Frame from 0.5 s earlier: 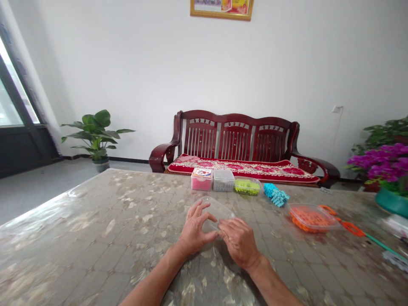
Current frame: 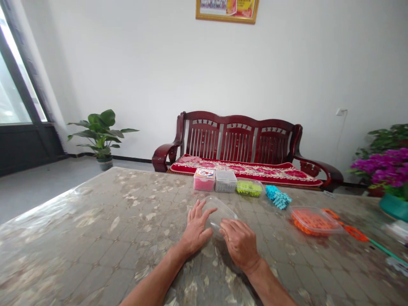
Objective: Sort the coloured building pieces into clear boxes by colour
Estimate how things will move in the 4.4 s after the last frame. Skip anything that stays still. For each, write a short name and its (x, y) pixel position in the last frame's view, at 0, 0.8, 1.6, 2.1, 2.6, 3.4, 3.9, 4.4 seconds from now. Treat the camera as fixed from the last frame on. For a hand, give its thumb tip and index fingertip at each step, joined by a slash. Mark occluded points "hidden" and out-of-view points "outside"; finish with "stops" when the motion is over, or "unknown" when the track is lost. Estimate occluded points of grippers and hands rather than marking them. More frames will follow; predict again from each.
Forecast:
clear plastic box: (217, 224) (218, 231) (233, 236) (221, 220) stops
clear plastic lid: (219, 213) (218, 209) (246, 210) (272, 219) (289, 251) (324, 269) stops
stack of pale teal pieces: (281, 201) (281, 201) (281, 201) (281, 201) (281, 201) (281, 201) (279, 201) (268, 206)
left hand: (210, 228)/(215, 210) (207, 223)/(201, 195) (224, 240)/(222, 223) (214, 226)/(215, 226) (210, 225)/(208, 205) (209, 230)/(210, 213) stops
right hand: (223, 228)/(220, 227) (234, 219)/(230, 213) (257, 213)/(252, 207) (271, 220)/(261, 210) (264, 239)/(258, 226) (297, 217)/(300, 205) (275, 205)/(279, 190) unknown

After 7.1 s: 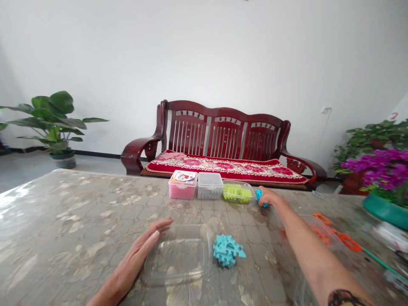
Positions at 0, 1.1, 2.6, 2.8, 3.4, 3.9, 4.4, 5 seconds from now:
stack of bright blue pieces: hidden (249, 254) (254, 261) (254, 262) (252, 271) stops
bright blue triangle piece: hidden hidden hidden hidden (249, 290) outside stops
left hand: (157, 231)/(169, 222) (174, 274)/(177, 229) (167, 274)/(171, 241) (167, 273)/(171, 242) (165, 273)/(171, 243) (166, 274)/(172, 244) stops

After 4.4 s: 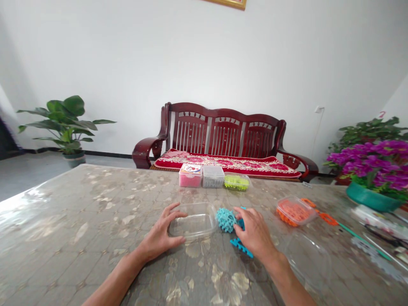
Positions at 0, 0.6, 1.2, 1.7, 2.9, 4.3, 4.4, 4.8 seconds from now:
pale teal triangle piece: hidden (233, 234) (229, 245) (238, 262) stops
pale teal solid square piece: hidden hidden hidden (221, 225) (169, 226) stops
pale teal square frame piece: hidden hidden hidden hidden (223, 215) (217, 216) (219, 213) (201, 216)
left hand: (183, 237)/(185, 217) (183, 237)/(186, 218) (184, 238)/(186, 214) (186, 241)/(185, 208) (183, 238)/(180, 201) stops
right hand: (240, 224)/(233, 210) (251, 239)/(237, 230) (226, 234)/(233, 220) (228, 228)/(230, 206) (230, 223)/(224, 203) (223, 219)/(216, 211) (226, 215)/(218, 205) (215, 219)/(204, 202)

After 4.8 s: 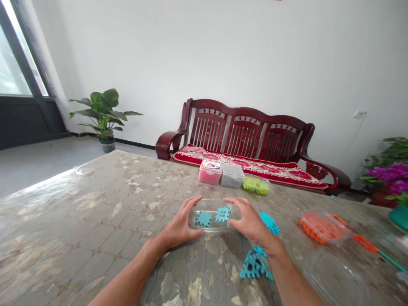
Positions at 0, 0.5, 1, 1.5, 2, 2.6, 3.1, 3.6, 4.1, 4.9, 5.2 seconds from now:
pale teal cut-out square piece: hidden (246, 220) (246, 220) (219, 218) (201, 219) (201, 219) (201, 219) (201, 219) (201, 219) hidden hidden
pale teal cut-out square piece: hidden hidden hidden hidden (246, 221) (247, 218) (218, 220) stops
pale teal solid square piece: hidden hidden hidden hidden hidden hidden hidden (246, 221) (248, 215) (205, 217) (205, 217)
left hand: (203, 231)/(202, 198) (200, 230)/(202, 198) (199, 230)/(202, 198) (207, 238)/(207, 201) (201, 233)/(203, 198) (201, 231)/(203, 198) (202, 231)/(203, 199) (199, 231)/(203, 199) (201, 231)/(203, 199) (206, 238)/(206, 199) (202, 233)/(204, 198)
right hand: (236, 219)/(225, 200) (251, 225)/(248, 206) (256, 224)/(248, 211) (223, 226)/(216, 207) (245, 207)/(240, 196) (251, 222)/(244, 206) (229, 220)/(223, 207) (250, 231)/(245, 212) (254, 221)/(246, 206) (235, 211)/(228, 199) (250, 228)/(244, 210)

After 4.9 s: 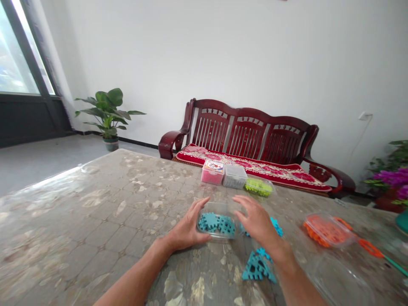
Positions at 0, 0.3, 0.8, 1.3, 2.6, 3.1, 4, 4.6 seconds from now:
clear plastic box: (217, 221) (217, 218) (217, 219) (215, 219) (215, 216) (218, 211) (217, 209) (221, 209)
stack of pale teal pieces: (245, 229) (245, 229) (245, 229) hidden hidden (246, 224) (225, 210) (226, 210)
pale teal solid square piece: hidden (248, 223) (249, 219) (221, 222) (223, 217) (223, 217) hidden hidden
left hand: (209, 238)/(208, 199) (204, 233)/(207, 198) (206, 233)/(207, 198) (207, 233)/(208, 198) (208, 230)/(207, 197) (208, 223)/(207, 192) (214, 220)/(210, 189) (214, 219)/(211, 189)
right hand: (238, 212)/(231, 199) (252, 229)/(246, 211) (252, 225)/(244, 209) (231, 219)/(226, 207) (237, 214)/(221, 200) (247, 232)/(242, 214) (230, 214)/(218, 197) (270, 223)/(264, 204)

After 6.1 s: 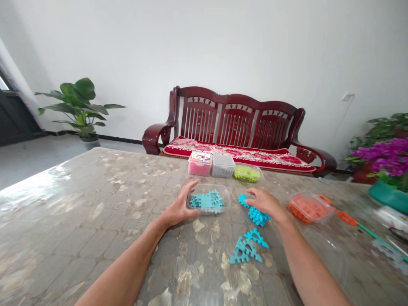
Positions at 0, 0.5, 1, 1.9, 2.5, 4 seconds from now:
stack of bright blue pieces: (258, 214) (258, 214) (258, 214) (247, 205) (240, 190) (236, 190)
bright blue square piece: (245, 201) (241, 195) (196, 199) stops
right hand: (248, 201)/(247, 192) (247, 199)/(243, 190) (217, 194)/(215, 176) (254, 213)/(247, 194) (238, 197)/(242, 181) (241, 191)/(238, 185)

